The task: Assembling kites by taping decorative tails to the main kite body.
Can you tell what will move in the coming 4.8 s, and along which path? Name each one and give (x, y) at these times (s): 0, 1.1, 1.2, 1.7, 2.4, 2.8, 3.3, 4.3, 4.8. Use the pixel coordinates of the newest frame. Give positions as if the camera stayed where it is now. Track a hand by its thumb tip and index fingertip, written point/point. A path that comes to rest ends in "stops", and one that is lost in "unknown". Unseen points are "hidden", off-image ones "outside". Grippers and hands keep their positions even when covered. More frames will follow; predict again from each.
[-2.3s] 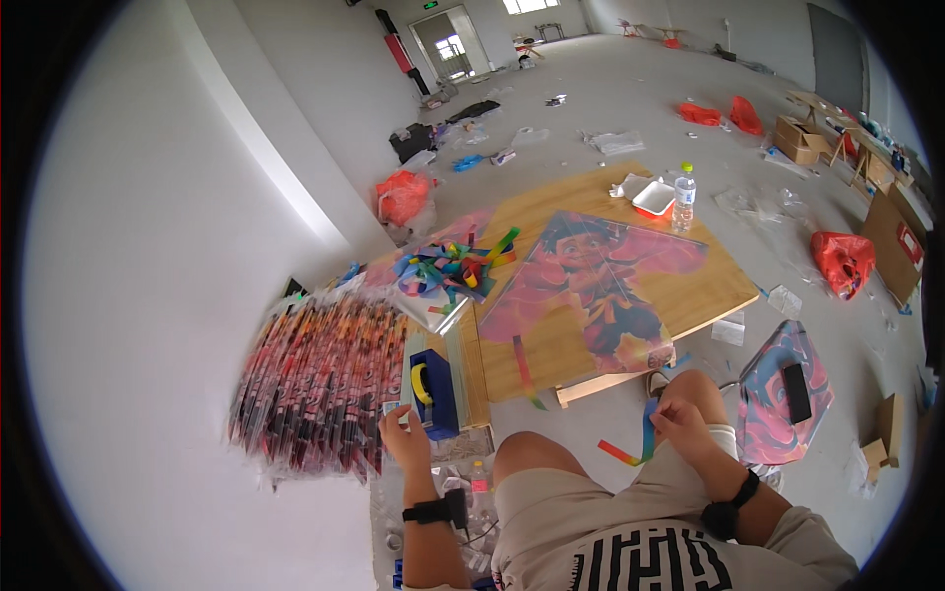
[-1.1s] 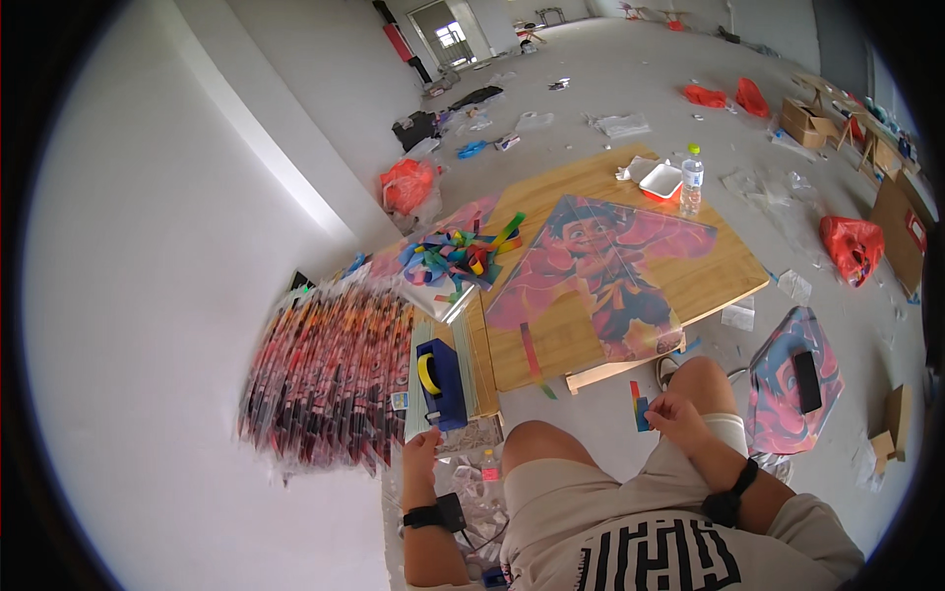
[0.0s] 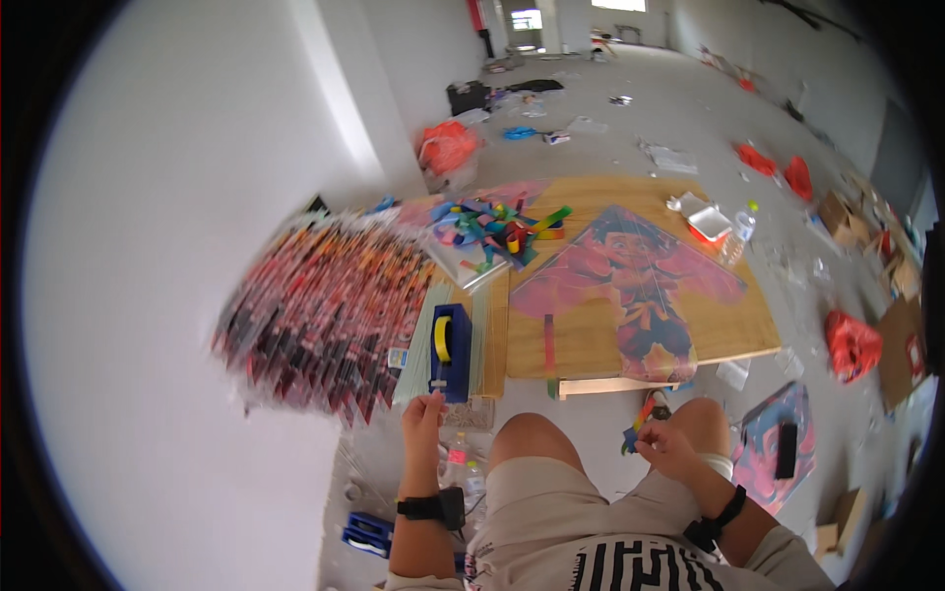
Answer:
narrow rainbow ribbon tail: (635, 433) (521, 384) (506, 377) (509, 376) (589, 426) (667, 455) (682, 477) (686, 466) (676, 469)
left hand: (438, 395)/(442, 405) (446, 397)/(450, 407) (450, 393)/(455, 403) (450, 398)/(447, 403) (559, 427)/(551, 415) (639, 430)/(640, 410) (645, 420)/(635, 412) (667, 449)/(689, 428) (659, 441)/(677, 419)
right hand: (637, 446)/(639, 442) (473, 340)/(450, 326) (474, 333)/(447, 316) (471, 339)/(456, 323) (609, 430)/(609, 433) (681, 455)/(679, 453) (679, 462)/(681, 459) (674, 452)/(675, 448) (674, 454)/(672, 451)

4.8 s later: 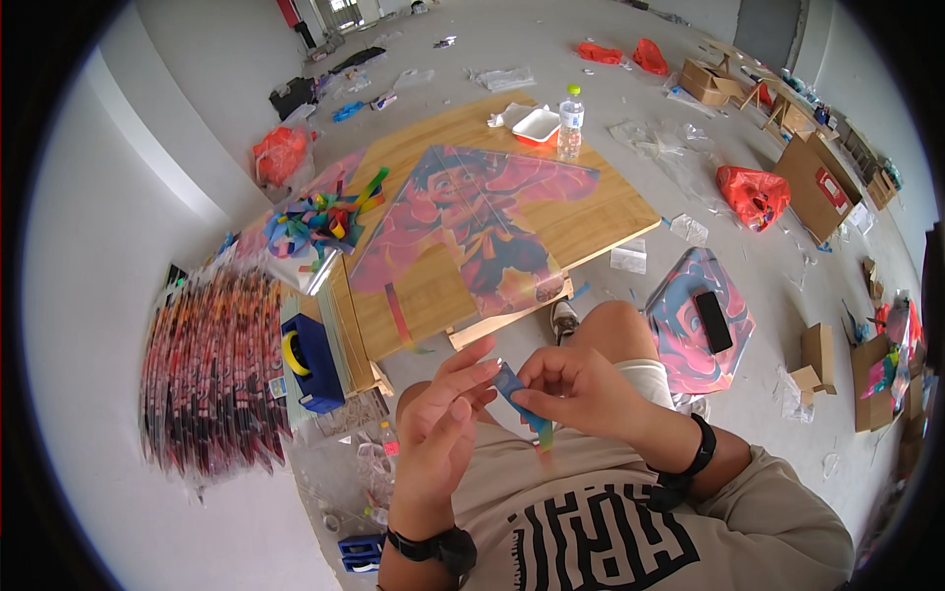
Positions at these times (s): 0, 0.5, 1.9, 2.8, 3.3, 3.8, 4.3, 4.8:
narrow rainbow ribbon tail: (532, 415) (533, 416) (549, 404) (602, 258) (606, 251) (604, 248) (605, 248) (621, 247)
left hand: (461, 405)/(493, 366) (463, 406)/(489, 365) (540, 350)/(532, 343) (559, 205)/(555, 206) (575, 202)/(571, 202) (574, 200)/(569, 201) (576, 199)/(570, 199) (571, 198)/(574, 192)
right hand: (520, 401)/(519, 397) (525, 395)/(519, 395) (555, 374)/(558, 373) (649, 303)/(642, 320) (640, 292)/(639, 311) (638, 285)/(639, 304) (637, 287)/(638, 307) (651, 305)/(648, 307)

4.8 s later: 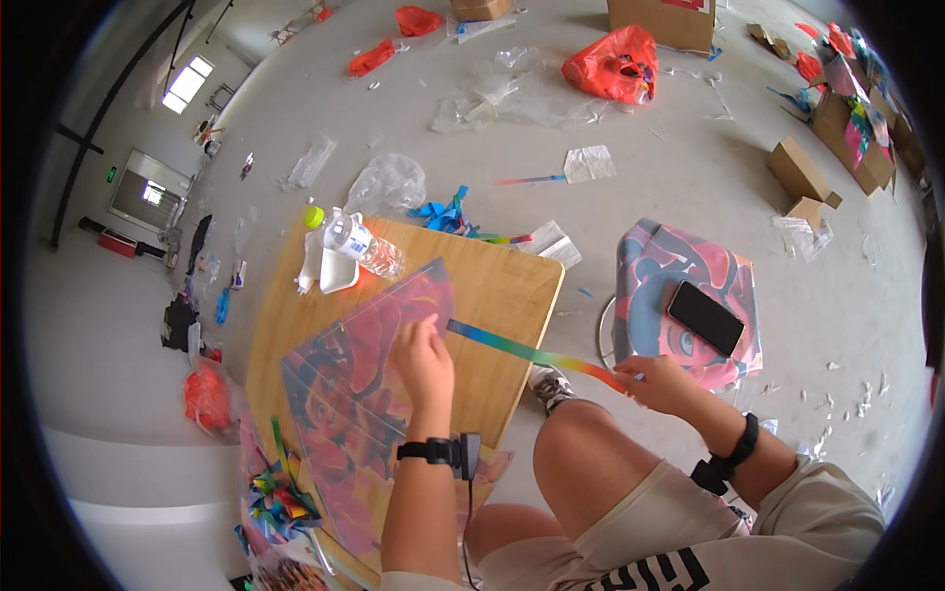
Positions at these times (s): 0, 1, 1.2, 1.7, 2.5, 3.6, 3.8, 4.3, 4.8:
narrow rainbow ribbon tail: (534, 355) (504, 348) stops
left hand: (432, 333)/(430, 320) (433, 451)/(393, 444) (426, 447)/(387, 440) (420, 454)/(382, 442) (567, 564)/(568, 550) (574, 527)/(585, 523) (571, 525)/(583, 516) (388, 558)/(392, 547) (309, 523)/(292, 513)
right hand: (621, 384)/(617, 380) (611, 499)/(612, 492) (607, 500)/(607, 492) (610, 491)/(608, 487) outside (585, 534)/(570, 522) (582, 535)/(569, 523) (570, 550)/(555, 535) (554, 566)/(547, 551)

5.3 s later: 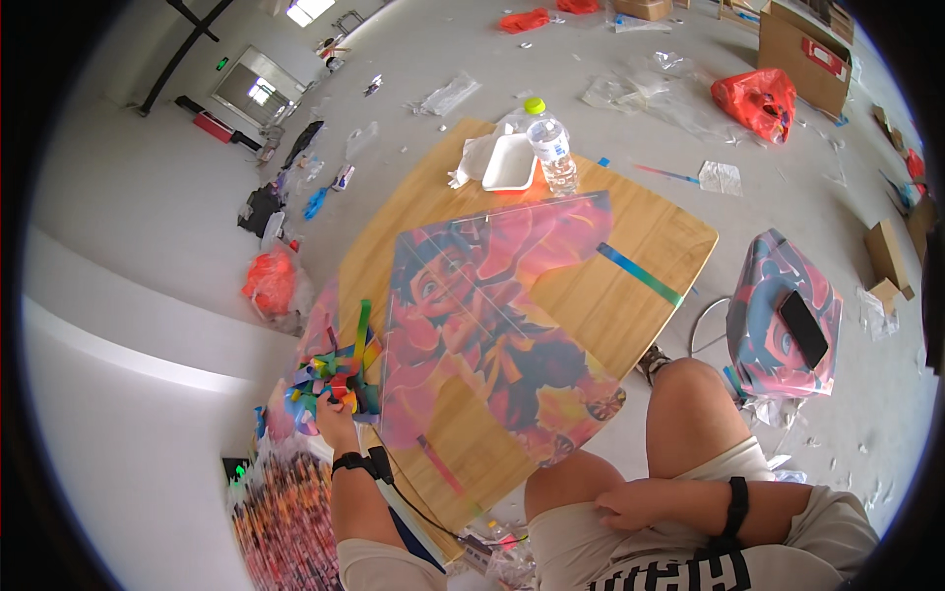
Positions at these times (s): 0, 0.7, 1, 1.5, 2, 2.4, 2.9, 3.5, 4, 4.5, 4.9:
wide rainbow ribbon with green tip: hidden hidden hidden hidden hidden hidden (306, 430) (261, 480) (324, 572) (566, 549) (633, 463)
wide rainbow ribbon with pink tip: hidden hidden hidden hidden hidden (343, 423) (275, 433) (228, 467) (297, 575) outside (270, 508)
left hand: (350, 406)/(328, 393) (349, 418)/(339, 412) (341, 420)/(333, 415) (306, 418)/(296, 414) (307, 417)/(306, 413) (343, 430)/(339, 422) (272, 441)/(263, 433) (227, 474)/(215, 462) outside/(281, 567) outside/(439, 585) (247, 512)/(250, 499)
right hand: (603, 524)/(601, 511) (605, 521)/(600, 510) (602, 522)/(597, 511) (599, 519)/(594, 508) (601, 515)/(596, 506) (600, 516)/(596, 507) (594, 520)/(593, 511) (603, 512)/(601, 499) (585, 543)/(563, 515) (555, 567)/(558, 557) (723, 448)/(722, 444)

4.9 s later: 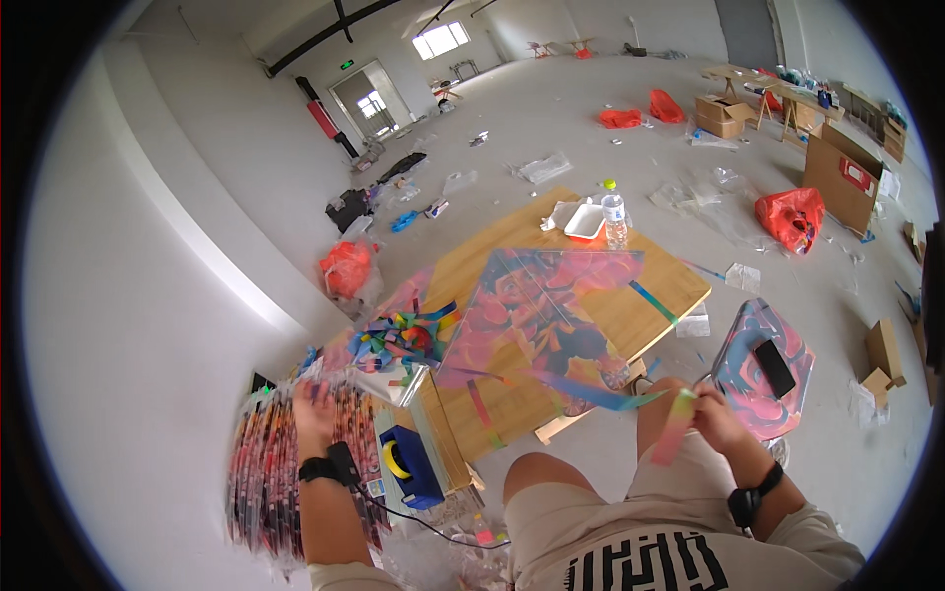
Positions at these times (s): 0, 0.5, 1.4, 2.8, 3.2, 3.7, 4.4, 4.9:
wide rainbow ribbon with green tip: (628, 402) (625, 395) (626, 400) (627, 413) (626, 417) (629, 409) (633, 422) (631, 421)
wide rainbow ribbon with pink tip: (320, 390) (352, 450) stops
left hand: (301, 380)/(305, 377) (301, 441)/(307, 442) (609, 483)/(605, 473) (609, 464)/(604, 447) (596, 475)/(591, 471) (573, 487)/(581, 478) (569, 484)/(573, 481) (600, 479)/(607, 469)
right hand: (693, 403)/(692, 398) (690, 414)/(689, 413) (656, 435)/(656, 423) (626, 449)/(633, 440) (631, 442)/(638, 435) (629, 458)/(638, 441) (627, 459)/(623, 451) (607, 478)/(606, 467)

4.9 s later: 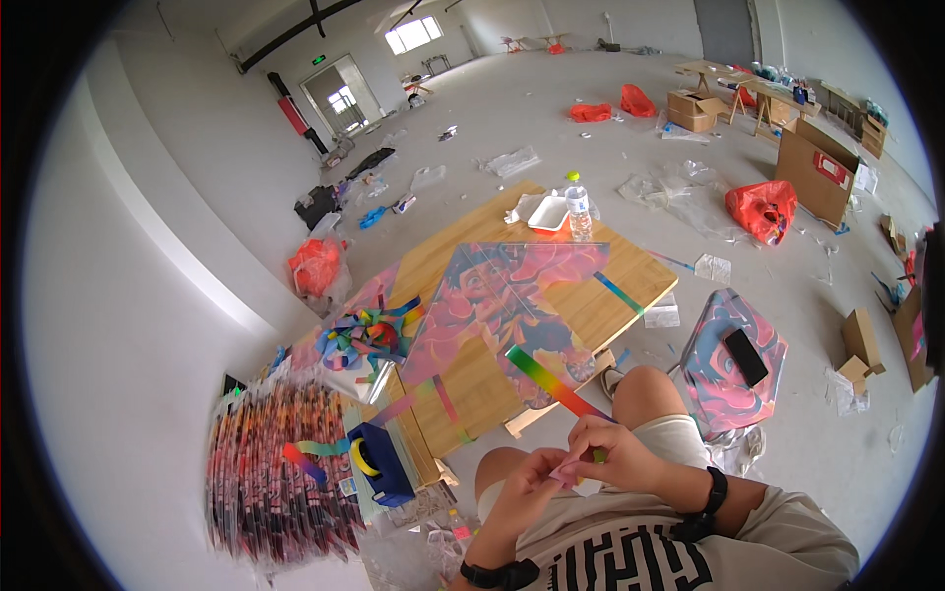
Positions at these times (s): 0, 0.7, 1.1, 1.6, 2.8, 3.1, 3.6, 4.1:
left hand: (565, 473)/(571, 463) (562, 466)/(555, 458) (544, 461)/(536, 451) (373, 482)/(367, 482) (363, 476)/(363, 475) (378, 474)/(369, 477) (367, 457)/(357, 458) (359, 457)/(359, 461)
right hand: (572, 472)/(570, 461) (569, 461)/(571, 456) (571, 462)/(572, 454) (609, 443)/(612, 435) (596, 450)/(600, 445) stops

